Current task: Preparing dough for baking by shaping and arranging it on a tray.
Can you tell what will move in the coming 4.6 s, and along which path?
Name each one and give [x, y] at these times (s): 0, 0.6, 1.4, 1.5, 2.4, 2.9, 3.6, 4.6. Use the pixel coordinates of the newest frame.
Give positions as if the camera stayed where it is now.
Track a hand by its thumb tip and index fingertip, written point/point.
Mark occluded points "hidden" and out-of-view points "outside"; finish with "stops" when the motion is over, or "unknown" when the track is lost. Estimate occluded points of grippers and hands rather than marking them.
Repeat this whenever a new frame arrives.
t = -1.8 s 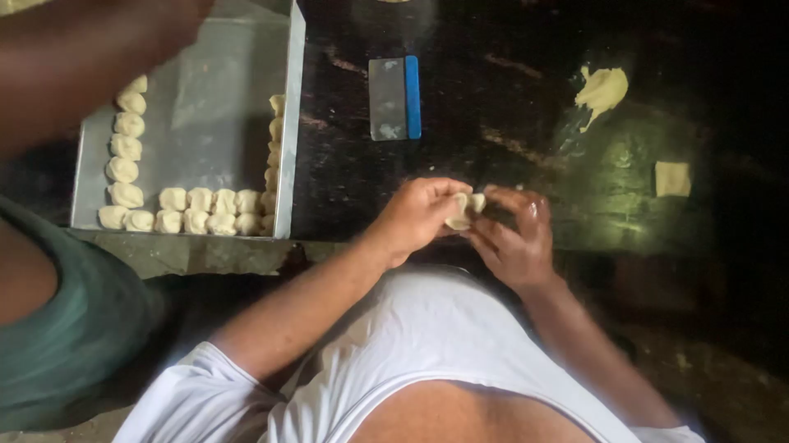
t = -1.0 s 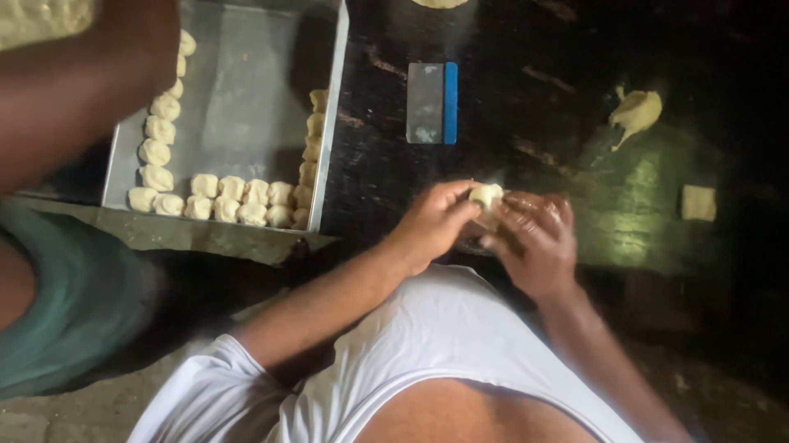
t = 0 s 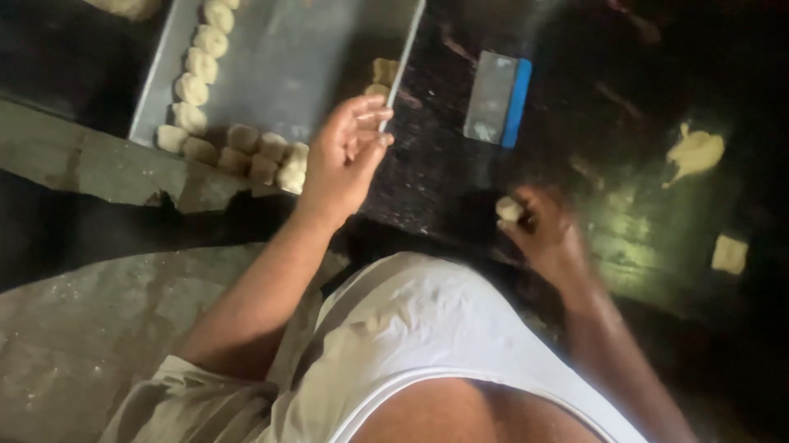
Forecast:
folded dough piece: [509, 209] [388, 47] stops
square dough piece: [729, 255] [729, 255] [729, 255] [729, 255] [698, 236] [549, 215] [496, 194] [518, 197]
irregular dough scrap: [695, 153] [695, 153] [695, 153] [695, 153] [695, 153] [695, 153] [686, 161] [667, 172]
left hand: [385, 143]/[382, 101] [355, 91]/[351, 61] [394, 33]/[409, 19] [378, 33]/[391, 26] [449, 100]/[463, 72] [536, 220]/[545, 209] [494, 196]/[497, 192] [522, 185]/[534, 187]
right hand: [505, 222]/[521, 190] [417, 60]/[422, 46] [571, 220]/[565, 212] [560, 230]/[558, 220] [705, 238]/[713, 227] [573, 221]/[569, 207] [664, 197]/[660, 203] [518, 225]/[532, 198]

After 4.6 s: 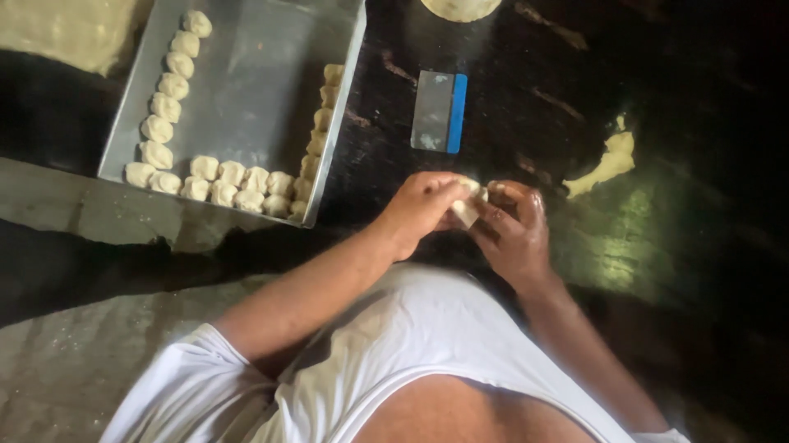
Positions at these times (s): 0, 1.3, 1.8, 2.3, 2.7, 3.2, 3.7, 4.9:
square dough piece: [467, 202] [468, 214] [463, 212] [376, 189] [159, 133] [182, 154] [199, 169] [191, 171]
left hand: [466, 190]/[478, 190] [457, 217]/[453, 212] [354, 184]/[347, 143] [123, 204]/[92, 182] [104, 219]/[70, 201] [158, 182]/[170, 179] [182, 167]/[197, 157] [370, 179]/[377, 161]
right hand: [469, 227]/[476, 201] [467, 208]/[460, 176] [484, 202]/[483, 192] [371, 184]/[369, 167] [154, 132]/[151, 113] [247, 142]/[250, 133] [433, 166]/[427, 160] [619, 160]/[625, 135]

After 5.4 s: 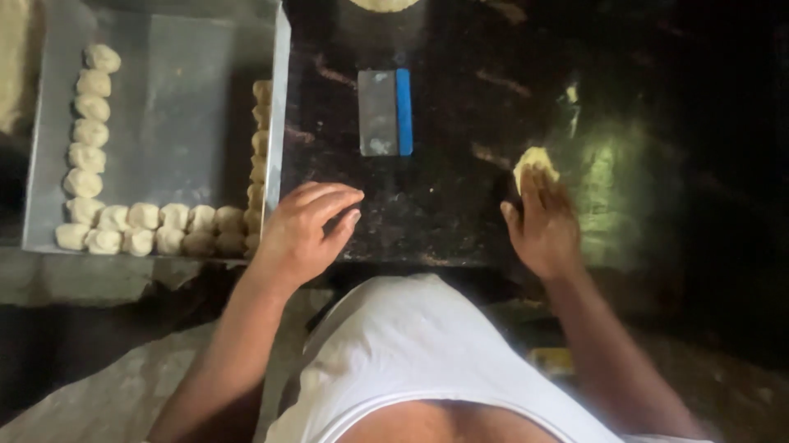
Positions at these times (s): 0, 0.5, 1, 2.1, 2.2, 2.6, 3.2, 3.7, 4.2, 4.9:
irregular dough scrap: [535, 167] [528, 163] [530, 156] [526, 148] stops
blue-handled dough scraper: [385, 112] [385, 112] [385, 112] [364, 119] [374, 119] [538, 136] [612, 136] [563, 187] [578, 229] [642, 221]
left hand: [356, 212]/[357, 195] [378, 223]/[381, 207] [334, 224]/[335, 212] [316, 242]/[316, 222] [323, 243]/[324, 222] [343, 240]/[345, 223] [396, 249]/[400, 231] [402, 236]/[404, 221] [382, 243]/[385, 226] [401, 246]/[405, 230]
right hand: [506, 205]/[529, 167] [506, 195]/[524, 156] [547, 154]/[550, 139] [355, 132]/[370, 54] [388, 130]/[401, 48] [544, 141]/[560, 126] [622, 126]/[630, 121] [592, 167]/[616, 141] [558, 216]/[602, 179] [536, 169]/[545, 171]

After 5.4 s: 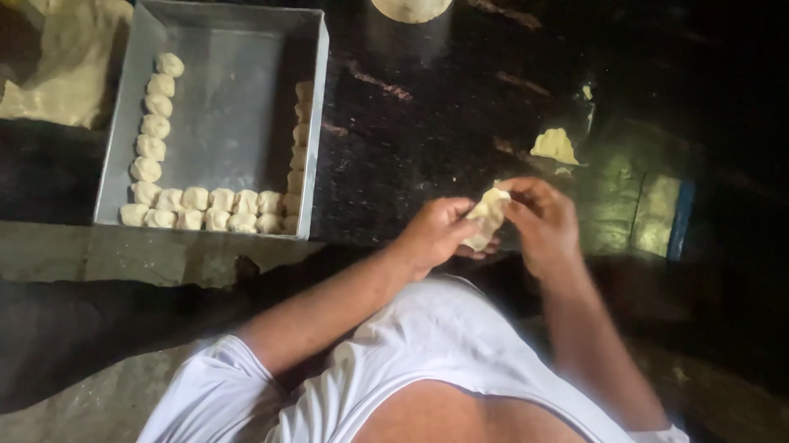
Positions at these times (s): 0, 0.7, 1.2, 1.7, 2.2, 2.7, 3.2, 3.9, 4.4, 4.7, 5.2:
irregular dough scrap: [555, 146] [555, 146] [555, 146] [527, 150] [519, 153] stops
small cut dough piece: [486, 218] [498, 220] [499, 221] [499, 166] [516, 154] [512, 176] [472, 219] [425, 216] [393, 226] [400, 217] [407, 205]
left hand: [481, 222]/[494, 220] [498, 230]/[484, 234] [491, 232]/[504, 210] [502, 174]/[501, 158] [520, 163]/[517, 150] [525, 184]/[520, 174] [471, 212]/[476, 212] [322, 207]/[324, 187] [397, 213]/[411, 212] [399, 211]/[406, 203] [386, 200]/[368, 159]
right hand: [503, 209]/[500, 191] [496, 222]/[488, 206] [495, 263]/[507, 224] [541, 170]/[540, 154] [549, 216]/[538, 207] [534, 205]/[532, 194] [471, 201]/[468, 187] [449, 222]/[445, 205] [413, 237]/[404, 228] [422, 225]/[414, 219] [415, 197]/[418, 185]

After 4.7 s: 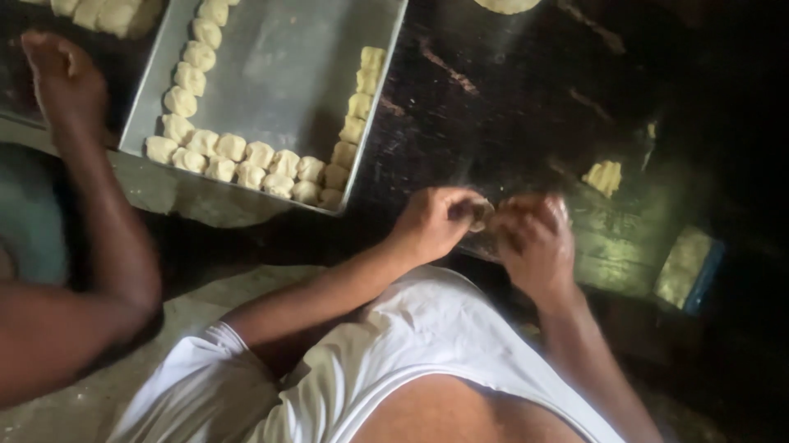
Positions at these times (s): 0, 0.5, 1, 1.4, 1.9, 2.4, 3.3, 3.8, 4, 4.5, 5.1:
irregular dough scrap: [603, 177] [603, 177] [603, 177] [603, 177] [603, 177] [603, 177] [603, 177] [526, 213] [505, 215] [489, 224] [485, 214]
small cut dough piece: [480, 215] [471, 201] [454, 199] outside [362, 14] [370, 20] [368, 13] stops
left hand: [476, 208]/[482, 201] [464, 194]/[451, 147] [372, 185]/[377, 165] [330, 170]/[328, 152] [295, 164]/[288, 148] [274, 166]/[257, 153] [289, 166]/[277, 151] [491, 240]/[491, 200] [506, 230]/[515, 230] [486, 222]/[487, 211] [466, 212]/[489, 199]
right hand: [495, 227]/[491, 219] [479, 194]/[483, 183] [457, 195]/[460, 186] outside [378, 19]/[372, 1] [385, 31]/[370, 2] [628, 127]/[620, 114] [542, 212]/[548, 195] [520, 227]/[520, 206] [502, 229]/[504, 219] [480, 249]/[493, 219]

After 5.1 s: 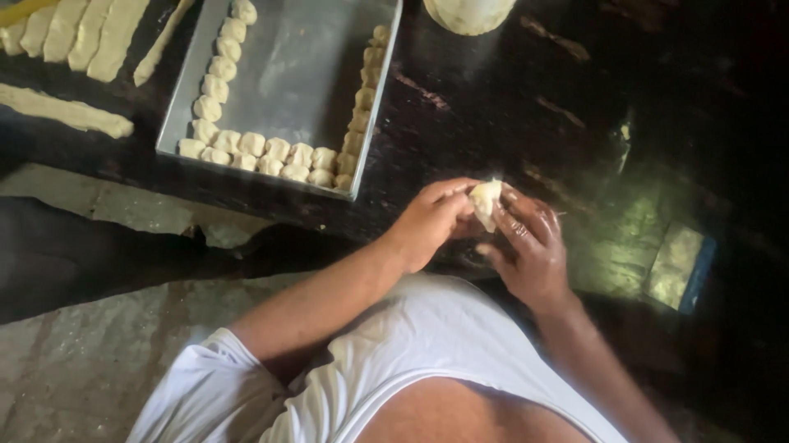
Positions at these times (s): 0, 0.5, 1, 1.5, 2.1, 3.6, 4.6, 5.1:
irregular dough scrap: [486, 201] [475, 207] [453, 202] [362, 18] hidden [412, 11] hidden hidden
blue-handled dough scraper: [682, 267] [682, 267] [682, 267] [682, 267] hidden outside [593, 192] [564, 253]
left hand: [468, 200]/[489, 188] [463, 222]/[463, 165] [339, 190]/[334, 153] [270, 197]/[262, 171] [251, 187]/[239, 167] [413, 217]/[420, 199] [375, 192]/[379, 175] [318, 187]/[322, 174]
right hand: [484, 235]/[493, 204] [493, 216]/[491, 189] [468, 208]/[471, 174] [397, 13]/outside outside [783, 228]/outside [613, 201]/[625, 197] [599, 268]/[608, 265]

